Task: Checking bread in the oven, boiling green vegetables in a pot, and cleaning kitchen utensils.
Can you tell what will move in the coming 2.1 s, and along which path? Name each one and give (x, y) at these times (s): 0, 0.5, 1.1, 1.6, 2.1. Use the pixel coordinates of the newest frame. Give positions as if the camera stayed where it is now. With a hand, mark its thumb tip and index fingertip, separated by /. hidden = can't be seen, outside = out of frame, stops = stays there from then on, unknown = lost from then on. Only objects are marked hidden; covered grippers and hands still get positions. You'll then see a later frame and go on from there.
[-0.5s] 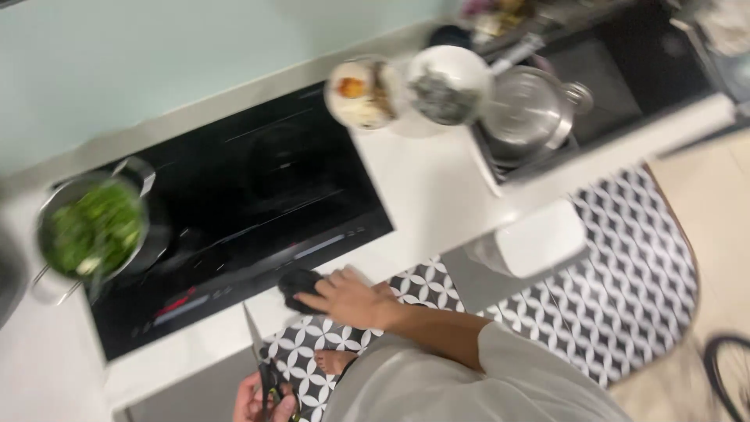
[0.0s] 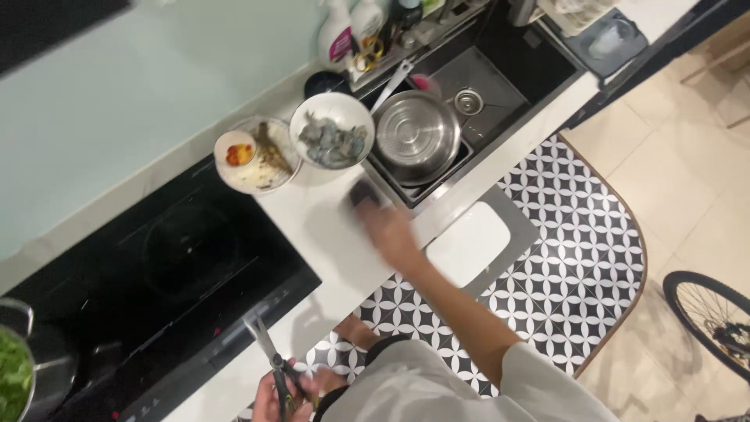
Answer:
black cleaning cloth: (364, 196) (428, 176) (500, 152) (453, 209) (441, 230)
black-handled kitchen scissors: (278, 366) (298, 348) (302, 129) (281, 130) hidden
left hand: (311, 399)/(288, 367) (319, 374)/(286, 366) (291, 154)/(288, 152) (318, 163)/(312, 159) (475, 249)/(465, 242)
right hand: (369, 227)/(362, 214) (431, 200)/(428, 178) (490, 165)/(502, 150) (452, 232)/(456, 205) (447, 223)/(433, 213)

